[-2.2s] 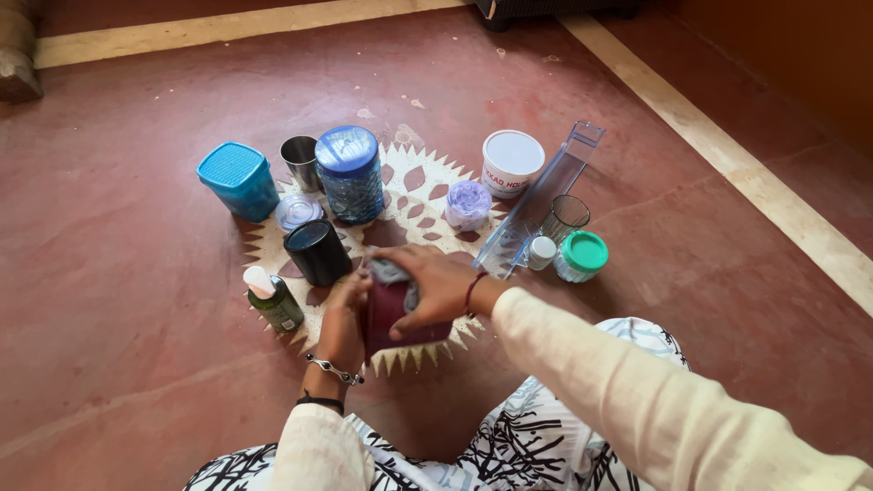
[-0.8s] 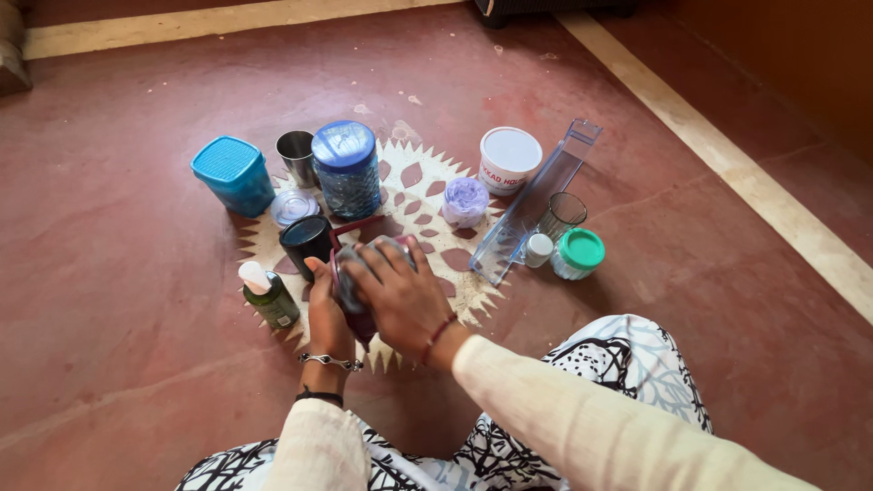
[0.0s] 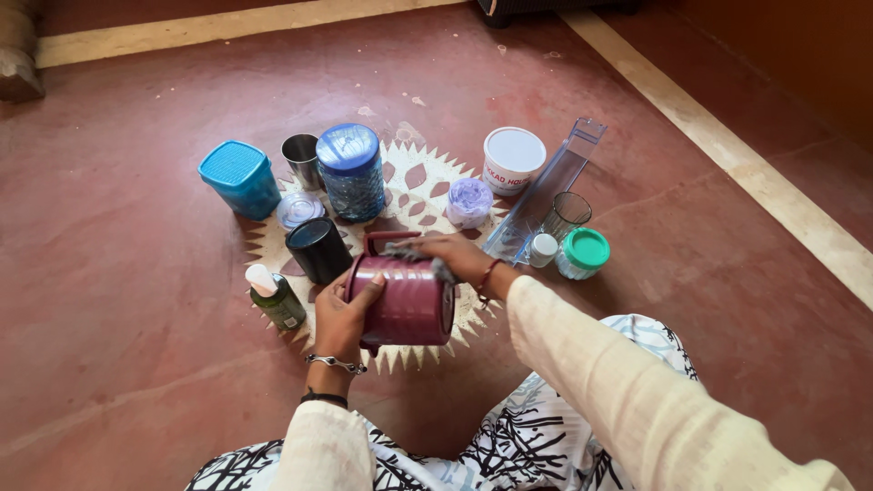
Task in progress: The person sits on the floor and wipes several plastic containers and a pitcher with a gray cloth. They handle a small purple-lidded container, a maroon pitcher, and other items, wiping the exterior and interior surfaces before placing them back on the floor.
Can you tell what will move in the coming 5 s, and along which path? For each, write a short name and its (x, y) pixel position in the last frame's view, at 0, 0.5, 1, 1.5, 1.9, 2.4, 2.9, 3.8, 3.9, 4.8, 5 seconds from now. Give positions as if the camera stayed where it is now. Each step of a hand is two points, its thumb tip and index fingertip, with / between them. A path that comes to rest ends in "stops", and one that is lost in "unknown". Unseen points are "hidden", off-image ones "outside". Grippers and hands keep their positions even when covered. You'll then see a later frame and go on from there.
maroon plastic pitcher: (402, 300) (388, 279) (395, 288) (408, 290) (409, 288) (411, 291) (408, 288) (412, 292) (411, 291) (413, 284) (412, 283)
gray cloth: (420, 259) (438, 262) (422, 263) (410, 283) (406, 294) (420, 265) (422, 295) (428, 270) (432, 281) (396, 305) (385, 297)
left hand: (379, 277)/(377, 264) (337, 271)/(346, 262) (372, 306)/(369, 295) (423, 329)/(376, 263) (418, 314)/(374, 257) (427, 324)/(380, 261) (411, 322)/(375, 259) (424, 325)/(377, 260) (423, 326)/(377, 260) (399, 306)/(377, 258) (410, 307)/(377, 257)
right hand: (420, 246)/(408, 253) (446, 241)/(426, 249) (412, 274)/(426, 242) (429, 308)/(414, 260) (433, 317)/(398, 291) (444, 277)/(409, 255) (444, 312)/(408, 301) (455, 279)/(425, 249) (460, 293)/(437, 257) (404, 323)/(387, 287) (398, 305)/(377, 269)

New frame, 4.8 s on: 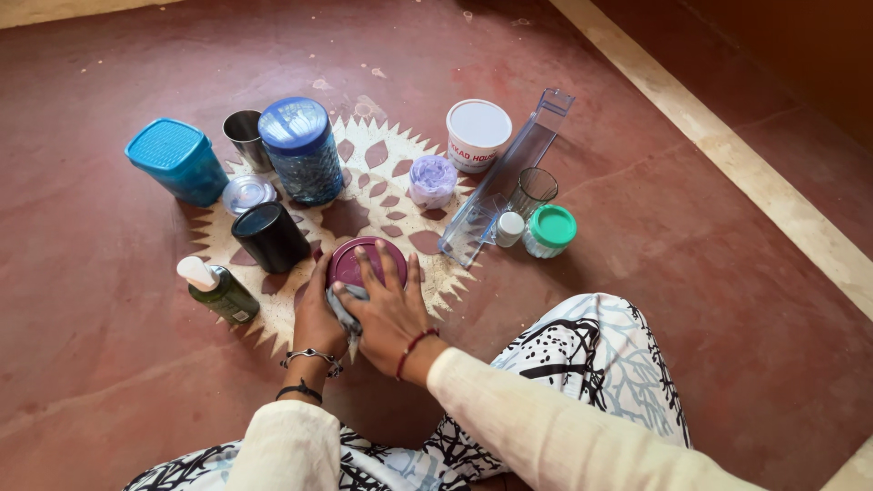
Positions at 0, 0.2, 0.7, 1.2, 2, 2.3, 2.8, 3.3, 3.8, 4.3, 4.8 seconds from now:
maroon plastic pitcher: (368, 280) (367, 279) (364, 286) (360, 288) (348, 287) (356, 280) (354, 277) (350, 284) stops
gray cloth: (346, 304) (336, 295) (344, 274) (362, 315) (347, 284) (358, 282) (350, 275) (353, 286) (344, 276) (349, 282) (347, 282)
left hand: (354, 303)/(328, 253) (365, 304)/(328, 252) (369, 314)/(327, 256) (360, 320)/(319, 260) (380, 319)/(367, 271) (374, 309)/(369, 270) (356, 286)/(330, 249) (373, 321)/(366, 282) (357, 282)/(340, 240) (370, 319)/(357, 273) (363, 297)/(344, 258)
right hand: (356, 323)/(336, 286) (350, 303)/(327, 266) (368, 288)/(344, 251) (390, 323)/(376, 295) (379, 288)/(379, 252) (381, 275)/(378, 239) (373, 278)/(374, 245) (371, 277)/(368, 249) (371, 277)/(365, 246) (374, 280)/(373, 251) (372, 286)/(368, 249)

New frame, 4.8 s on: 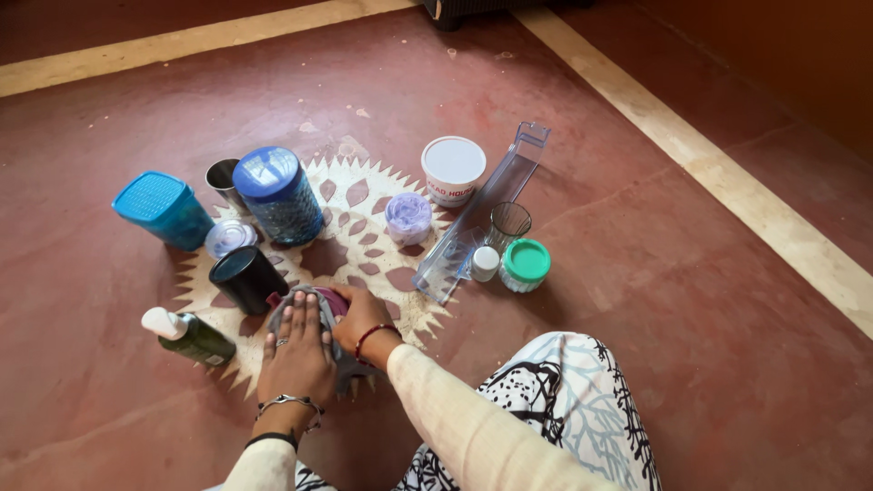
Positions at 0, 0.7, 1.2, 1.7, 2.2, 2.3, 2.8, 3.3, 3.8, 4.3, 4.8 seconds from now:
maroon plastic pitcher: (314, 322) (310, 323) (313, 316) (309, 323) (314, 324) (313, 323) (316, 323) (319, 323) (306, 328) (330, 307) (326, 313)
gray cloth: (310, 319) (308, 316) (319, 316) (319, 326) (318, 325) (318, 324) (301, 330) (320, 341) (290, 333) (325, 343) (316, 342)
left hand: (325, 334)/(308, 294) (335, 354)/(317, 312) (315, 330)/(309, 287) (317, 357)/(320, 313) (331, 343)/(317, 290) (330, 343)/(316, 290) (318, 350)/(296, 318) (332, 382)/(334, 322) (338, 354)/(237, 297) (304, 325)/(270, 293) (327, 325)/(293, 272)
right hand: (333, 322)/(331, 285) (339, 319)/(332, 284) (335, 319)/(328, 285) (335, 316)/(338, 282) (336, 319)/(332, 289) (337, 321)/(335, 291) (336, 316)/(345, 292) (347, 316)/(353, 303) (310, 322)/(331, 301) (360, 281)/(363, 268) (346, 265)/(321, 295)

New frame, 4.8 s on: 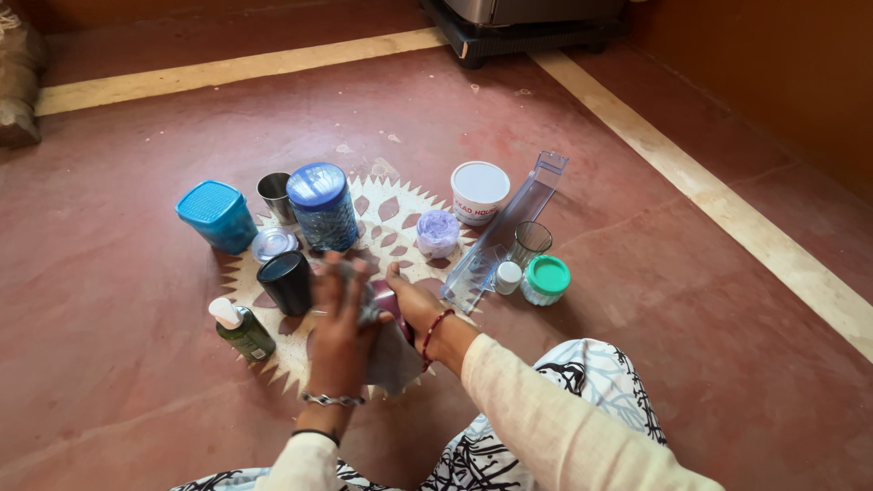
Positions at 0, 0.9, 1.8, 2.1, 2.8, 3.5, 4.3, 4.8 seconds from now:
maroon plastic pitcher: (374, 308) (363, 301) (363, 329) (359, 320) (358, 303) (359, 310) (353, 308) (351, 306)
gray cloth: (375, 327) (354, 285) (360, 313) (372, 317) (365, 303) (353, 294) (376, 316) (372, 308)
left hand: (382, 314)/(360, 263) (393, 348)/(396, 296) (395, 350)/(386, 283) (400, 350)/(354, 283) (390, 340)/(371, 265) (383, 335)/(388, 281) (397, 356)/(378, 254) (390, 358)/(375, 246)
right hand: (393, 266)/(370, 292) (424, 238)/(360, 276) (414, 254)/(365, 298) (385, 266)/(370, 313) (416, 248)/(377, 276) (398, 250)/(374, 278) (384, 248)/(363, 280) (388, 249)/(366, 269)

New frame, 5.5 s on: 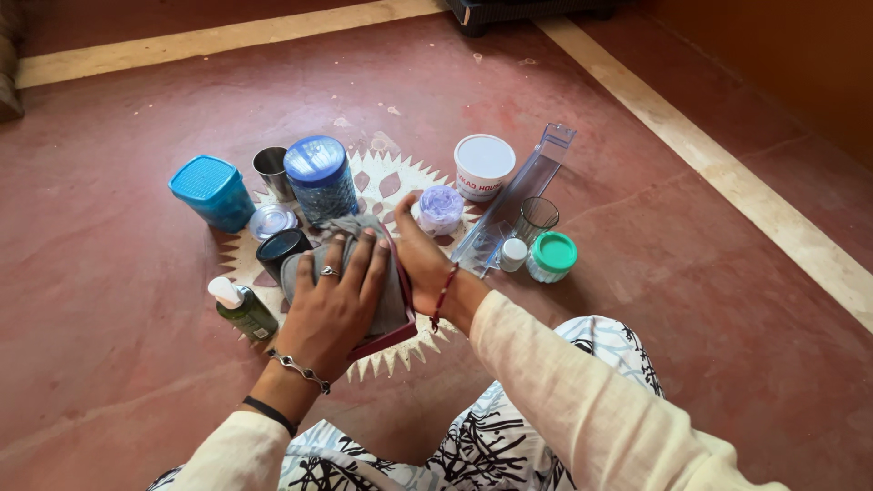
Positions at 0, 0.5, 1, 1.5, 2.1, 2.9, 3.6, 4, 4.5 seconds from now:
maroon plastic pitcher: (348, 284) (351, 301) (347, 308) (315, 272) (336, 282) (353, 323) (352, 304) (337, 308) (377, 301)
gray cloth: (348, 276) (367, 293) (336, 286) (232, 302) (265, 271) (308, 326) (304, 345) (332, 305) (360, 318)
left hand: (362, 303)/(380, 234) (399, 333)/(344, 236) (359, 286)/(336, 270) (255, 269)/(289, 259) (270, 266)/(276, 253) (301, 290)/(300, 286) (284, 295)/(281, 303) (287, 303)/(297, 276) (327, 301)/(328, 295)
right hand: (408, 195)/(339, 240) (382, 230)/(333, 258) (369, 223)/(335, 258) (360, 217)/(339, 222) (372, 237)/(352, 244) (328, 309)/(345, 315) (345, 353)/(341, 325) (347, 299)/(334, 255) (376, 353)/(353, 343)

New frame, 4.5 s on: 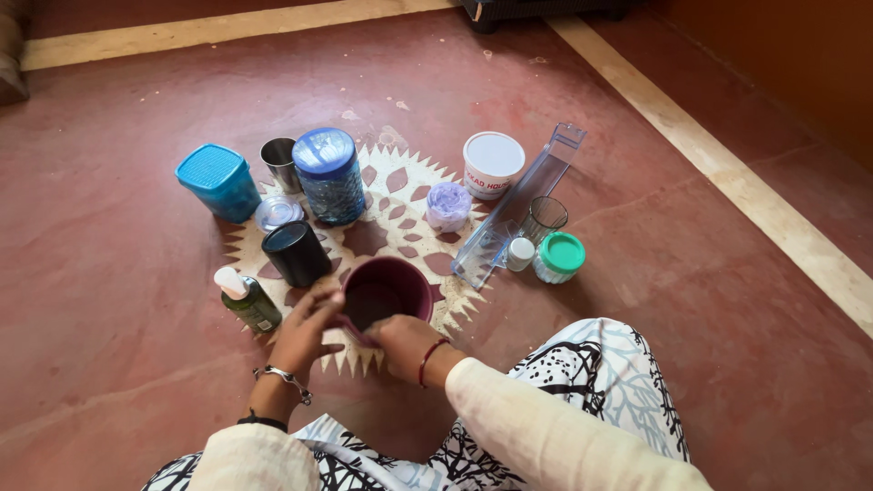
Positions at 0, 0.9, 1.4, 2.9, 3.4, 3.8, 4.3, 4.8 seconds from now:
maroon plastic pitcher: (386, 300) (349, 297) (322, 284) (321, 262) (340, 272) (334, 271) (349, 276) (347, 277)
gray cloth: (368, 316) (358, 283) (316, 314) (344, 262) (332, 280) (315, 272) hidden hidden
left hand: (336, 298)/(337, 292) (288, 282)/(337, 274) (262, 269)/(312, 249) (249, 273)/(298, 255) (275, 274)/(319, 273) (269, 275)/(316, 272) (290, 267)/(323, 270) (290, 265)/(313, 263)
right hand: (383, 351)/(361, 341) (368, 367)/(330, 326) (368, 355)/(313, 332) (374, 287)/(363, 283) (321, 257)/(316, 253) (338, 243)/(311, 259) (357, 303)/(351, 302) (332, 307)/(320, 302)

